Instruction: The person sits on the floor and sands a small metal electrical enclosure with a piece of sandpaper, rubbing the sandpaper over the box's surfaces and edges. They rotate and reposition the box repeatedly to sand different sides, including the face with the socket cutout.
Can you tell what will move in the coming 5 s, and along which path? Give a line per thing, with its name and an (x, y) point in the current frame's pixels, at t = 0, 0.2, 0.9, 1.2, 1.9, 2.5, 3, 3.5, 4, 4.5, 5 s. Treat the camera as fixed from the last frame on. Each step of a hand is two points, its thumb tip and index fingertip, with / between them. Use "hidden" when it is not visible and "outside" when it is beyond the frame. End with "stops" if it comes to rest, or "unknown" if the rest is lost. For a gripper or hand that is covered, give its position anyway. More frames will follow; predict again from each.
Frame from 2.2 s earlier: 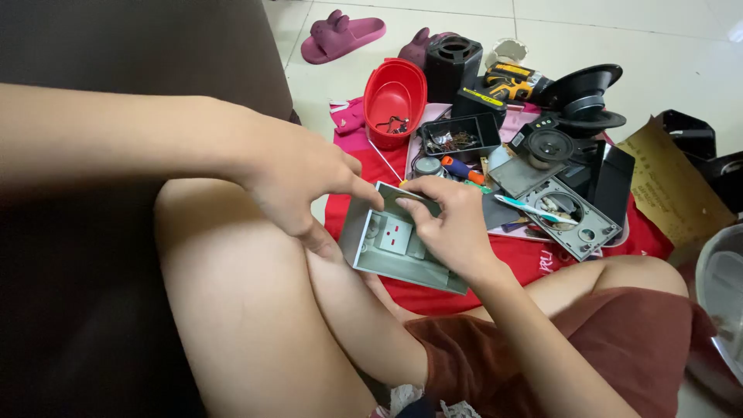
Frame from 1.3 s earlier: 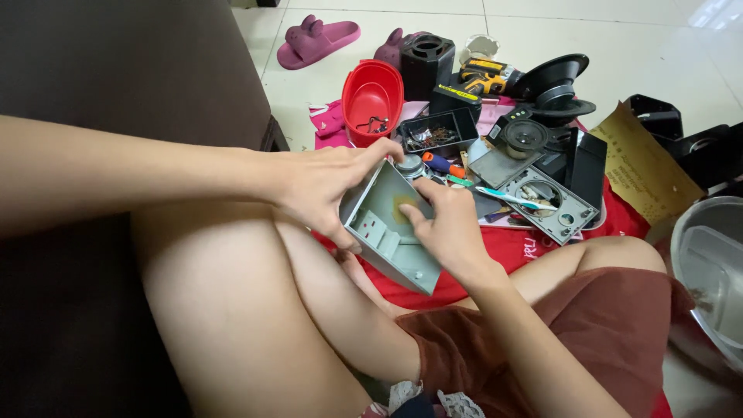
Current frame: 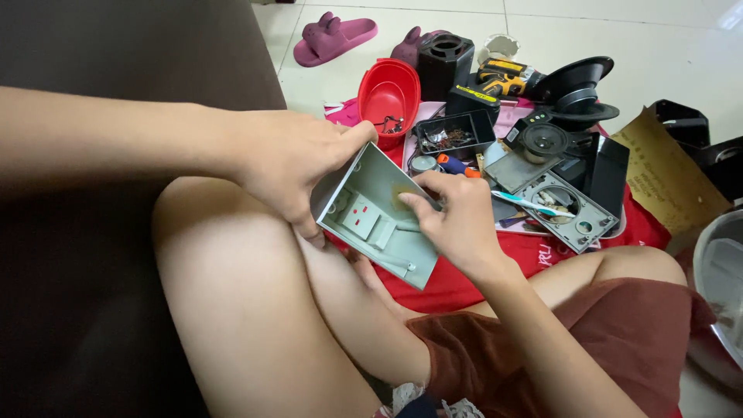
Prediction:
grey open box enclosure: (380, 217) (387, 214) (425, 222) (426, 233) (427, 230) (425, 239) (445, 242) (465, 244) (439, 247) (436, 246) (432, 245)
small yellow sandpaper piece: (402, 196) (411, 194) (430, 205) (415, 186) (425, 208) (414, 203) (459, 217) (484, 247) (455, 255) (454, 253) (449, 252)
left hand: (308, 243)/(346, 153) (316, 227)/(361, 148) (369, 234)/(395, 164) (379, 250)/(392, 181) (380, 246)/(392, 178) (374, 253)/(390, 187) (386, 249)/(401, 175) (496, 240)/(437, 224) (455, 237)/(406, 244) (452, 234)/(404, 245) (448, 232)/(401, 244)
right hand: (410, 200)/(410, 190) (419, 197)/(420, 190) (437, 212)/(446, 194) (416, 190)/(427, 183) (428, 212)/(440, 198) (414, 207)/(425, 194) (454, 220)/(469, 215) (474, 245)/(482, 243) (457, 252)/(463, 248) (457, 257)/(458, 240) (454, 255)/(461, 250)

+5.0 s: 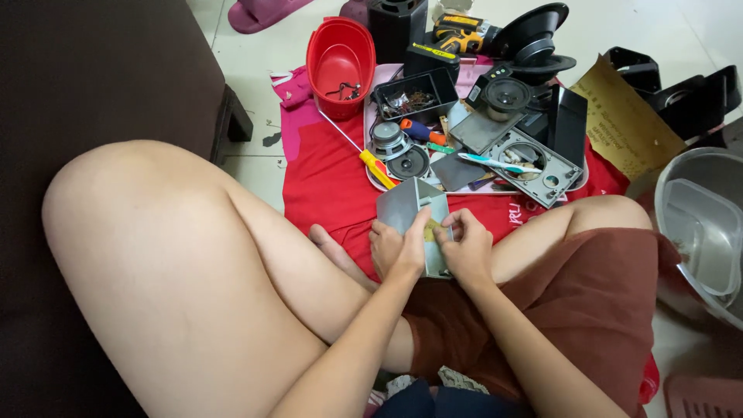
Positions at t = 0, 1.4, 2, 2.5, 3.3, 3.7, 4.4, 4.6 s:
small yellow sandpaper piece: (432, 230) (433, 239) (434, 235) (429, 239) (424, 250) (432, 234) (433, 260) (435, 261)
right hand: (438, 233)/(444, 227) (437, 230)/(443, 227) (439, 226)/(451, 227) (436, 230)/(446, 232) (422, 245)/(433, 240) (439, 226)/(450, 226) (428, 251)/(438, 243) (433, 250)/(440, 243)

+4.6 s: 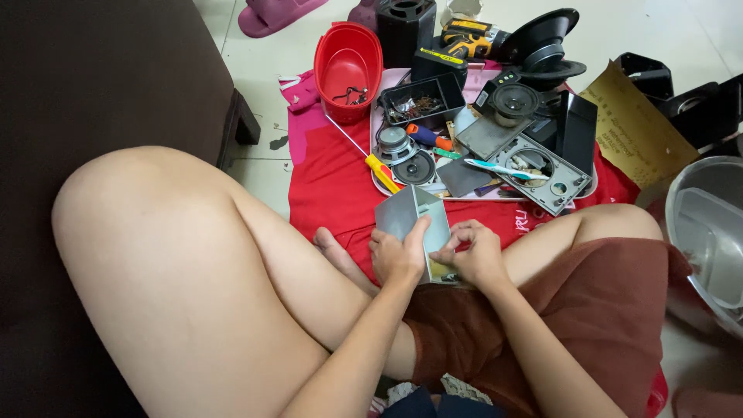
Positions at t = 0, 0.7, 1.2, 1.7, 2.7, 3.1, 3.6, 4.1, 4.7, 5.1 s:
small yellow sandpaper piece: (440, 267) (443, 247) (436, 237) (434, 235) (429, 256) (434, 229) (438, 223) (429, 245) (437, 221) (429, 261)
right hand: (438, 256)/(446, 249) (447, 237)/(450, 230) (446, 232)/(453, 229) (440, 229)/(446, 223) (430, 246)/(432, 240) (442, 221)/(447, 216) (445, 214)/(452, 211) (424, 236)/(429, 230) (441, 212)/(449, 208) (424, 247)/(427, 239)

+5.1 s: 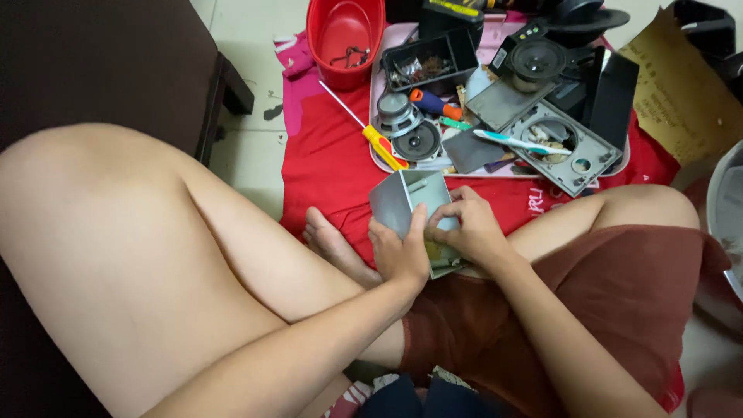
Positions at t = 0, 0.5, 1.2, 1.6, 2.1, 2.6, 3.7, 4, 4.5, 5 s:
small yellow sandpaper piece: (433, 247) (435, 220) (439, 210) (435, 224) (434, 228) (434, 224) (435, 242) (433, 230) (434, 223) (440, 205)
right hand: (429, 232)/(432, 224) (435, 217)/(438, 205) (441, 209)/(446, 196) (435, 219)/(438, 206) (433, 222)/(432, 213) (435, 220)/(437, 209) (430, 234)/(430, 222) (433, 221)/(431, 212) (434, 219)/(433, 208) (442, 203)/(447, 196)

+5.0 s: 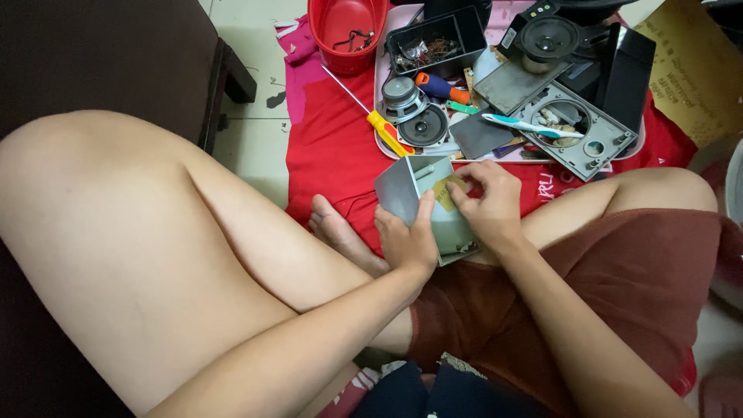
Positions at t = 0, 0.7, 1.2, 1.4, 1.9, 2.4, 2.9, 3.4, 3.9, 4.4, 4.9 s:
small yellow sandpaper piece: (448, 192) (441, 218) (449, 196) (443, 219) (443, 222) (445, 214) (445, 200) (443, 210) stops
right hand: (449, 189)/(455, 182) (442, 208)/(440, 203) (450, 192)/(453, 183) (444, 211)/(443, 200) (438, 223)/(435, 212) (441, 216)/(442, 202) (441, 197)/(444, 186) (438, 207)/(437, 199) (437, 203)/(436, 191) stops

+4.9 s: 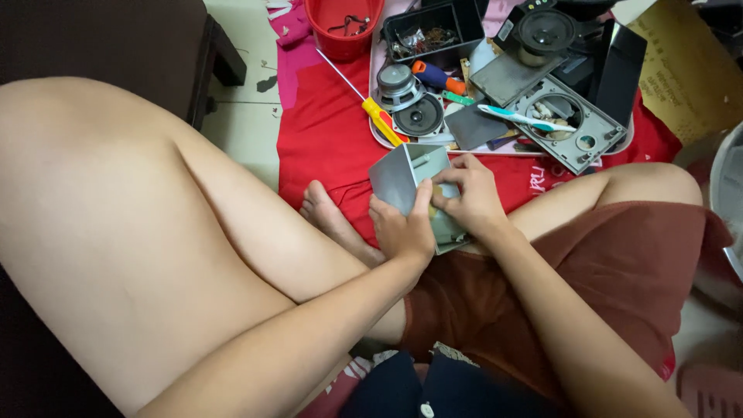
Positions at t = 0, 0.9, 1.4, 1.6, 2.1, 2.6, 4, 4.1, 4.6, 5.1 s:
small yellow sandpaper piece: (435, 201) (434, 182) (433, 185) (436, 176) (445, 163) (437, 169) (439, 190) (439, 193) (436, 207) (435, 201)
right hand: (433, 197)/(433, 182) (440, 183)/(443, 172) (439, 184)/(440, 178) (443, 175)/(449, 169) (452, 163)/(458, 161) (445, 176)/(449, 171) (436, 187)/(438, 176) (436, 183)/(436, 175) (431, 192)/(434, 185) (427, 199)/(424, 188)

